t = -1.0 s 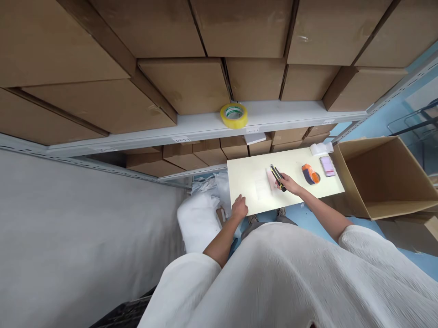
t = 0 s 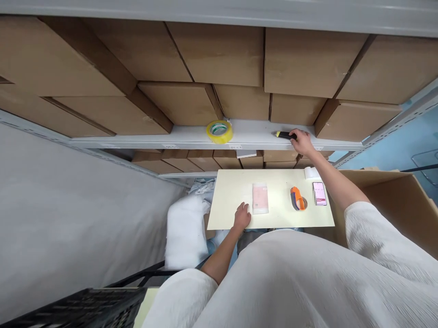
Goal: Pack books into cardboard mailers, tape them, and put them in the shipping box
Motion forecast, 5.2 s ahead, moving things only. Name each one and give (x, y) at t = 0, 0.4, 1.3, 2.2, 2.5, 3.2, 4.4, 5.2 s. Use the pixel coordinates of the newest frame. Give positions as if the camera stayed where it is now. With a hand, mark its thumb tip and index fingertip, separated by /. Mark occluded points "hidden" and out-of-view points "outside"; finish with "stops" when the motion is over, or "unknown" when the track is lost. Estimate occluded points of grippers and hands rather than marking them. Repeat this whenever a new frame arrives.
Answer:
pink book in white wrap: (260, 198) (260, 198) (261, 197) (246, 200) (245, 200) (229, 187) stops
left hand: (247, 214)/(248, 205) (248, 214)/(250, 206) (261, 215)/(262, 204) (239, 205)/(238, 200) (241, 209)/(240, 203) (222, 203)/(221, 196) (223, 207)/(225, 200) (235, 241)/(233, 232)
right hand: (292, 140)/(288, 135) (284, 156)/(278, 154) (267, 202)/(268, 198) (255, 205)/(255, 204) (251, 203)/(253, 201) (236, 190)/(237, 190) (238, 198)/(240, 197) (250, 228)/(249, 226)

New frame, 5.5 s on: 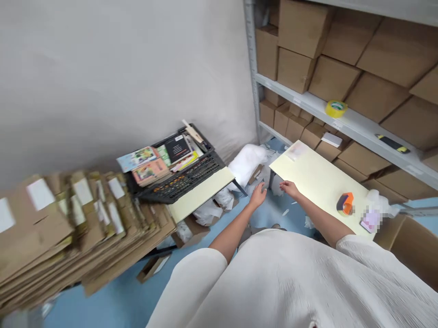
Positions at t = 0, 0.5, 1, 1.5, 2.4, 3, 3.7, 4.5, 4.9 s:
small cardboard mailer box with white labels: (24, 228) (24, 228) (24, 228) (34, 229) (18, 228) (161, 166) (297, 172) (309, 173) (308, 174)
left hand: (265, 190)/(265, 184) (206, 210)/(205, 200) (52, 289)/(54, 268) outside outside (108, 224)/(128, 205) (281, 181)/(291, 177) (292, 171)/(302, 172) (295, 176)/(302, 175)
right hand: (279, 187)/(279, 185) (224, 200)/(224, 199) (109, 243)/(107, 240) (48, 267)/(38, 248) (28, 273)/outside (162, 206)/(153, 191) (303, 187)/(297, 180) (302, 183)/(304, 180) (313, 182)/(312, 179)

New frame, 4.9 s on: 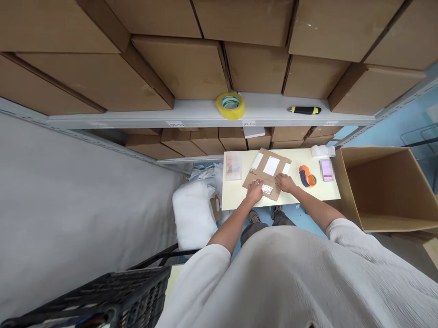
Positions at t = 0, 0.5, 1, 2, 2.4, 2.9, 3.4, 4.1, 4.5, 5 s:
small cardboard mailer box with white labels: (268, 173) (269, 170) (272, 168) (269, 172) (268, 173) (265, 158) (268, 162) (268, 164) (268, 166) (271, 164)
left hand: (260, 190)/(264, 182) (271, 190)/(268, 179) (266, 184)/(266, 174) (256, 177)/(253, 172) (249, 175)/(249, 169) (242, 162)/(241, 160) unknown
right hand: (278, 182)/(275, 177) (280, 179)/(276, 171) (278, 184)/(278, 181) (281, 172)/(283, 170) (282, 170)/(284, 168) (287, 156)/(288, 156) (293, 161)/(286, 162) (285, 165)/(285, 151) (287, 161)/(284, 160) (287, 166)/(286, 157)

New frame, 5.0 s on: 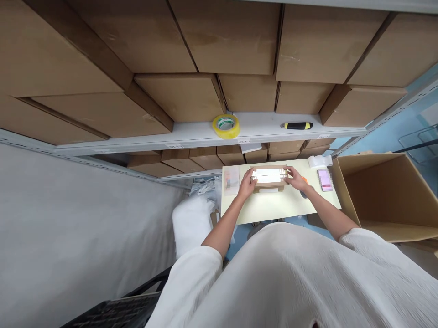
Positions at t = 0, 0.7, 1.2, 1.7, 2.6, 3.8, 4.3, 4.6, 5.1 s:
orange and blue tape dispenser: (305, 188) (305, 188) (305, 188) (303, 187) (291, 170) (282, 175) (281, 175) (274, 175) (276, 173)
left hand: (255, 179)/(253, 168) (255, 189)/(253, 177) (268, 191)/(271, 184) (271, 188)/(272, 182) (270, 188)/(272, 181) (269, 174)/(266, 172) (268, 176)/(265, 170) (260, 176)/(254, 170) (242, 179)/(234, 175)
right hand: (284, 179)/(283, 170) (284, 186)/(281, 179) (289, 184)/(287, 177) (301, 193)/(302, 193) (298, 171)/(299, 174) (286, 183)/(286, 175) (285, 182)/(285, 174) (281, 183)/(278, 174) (286, 179)/(283, 173)

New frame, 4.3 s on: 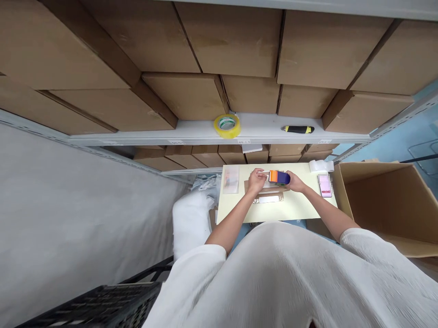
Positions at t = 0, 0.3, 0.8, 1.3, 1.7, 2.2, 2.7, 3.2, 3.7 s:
orange and blue tape dispenser: (279, 178) (273, 177) (273, 176) (271, 176) (271, 177) (271, 176) (271, 177) (271, 179) (277, 177)
left hand: (267, 178)/(263, 171) (259, 178)/(253, 171) (240, 179)/(233, 175) (243, 183)/(237, 180) (249, 183)/(244, 180) (252, 182)/(246, 179) (258, 186)/(254, 172) (263, 191)/(259, 170) unknown

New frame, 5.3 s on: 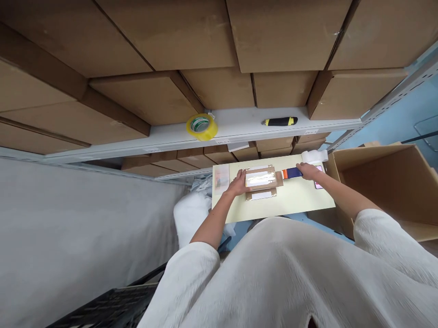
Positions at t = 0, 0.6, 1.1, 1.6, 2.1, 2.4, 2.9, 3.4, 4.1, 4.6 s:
orange and blue tape dispenser: (292, 173) (282, 173) (294, 177) (299, 175) (298, 178) stops
left hand: (254, 190)/(246, 169) (256, 190)/(247, 169) (255, 190)/(248, 169) (254, 191)/(247, 170) (255, 192)/(246, 172) (255, 193)/(247, 172) (253, 178)/(247, 172) (242, 176)/(241, 173) (245, 180)/(239, 174) unknown
right hand: (305, 175)/(298, 170) (290, 180)/(284, 173) (293, 175)/(298, 177) (301, 182)/(301, 180) (299, 186)/(298, 184) (283, 179)/(287, 173) (268, 175)/(275, 168) (274, 174)/(276, 168) (276, 177)/(277, 176) (281, 169)/(278, 166)

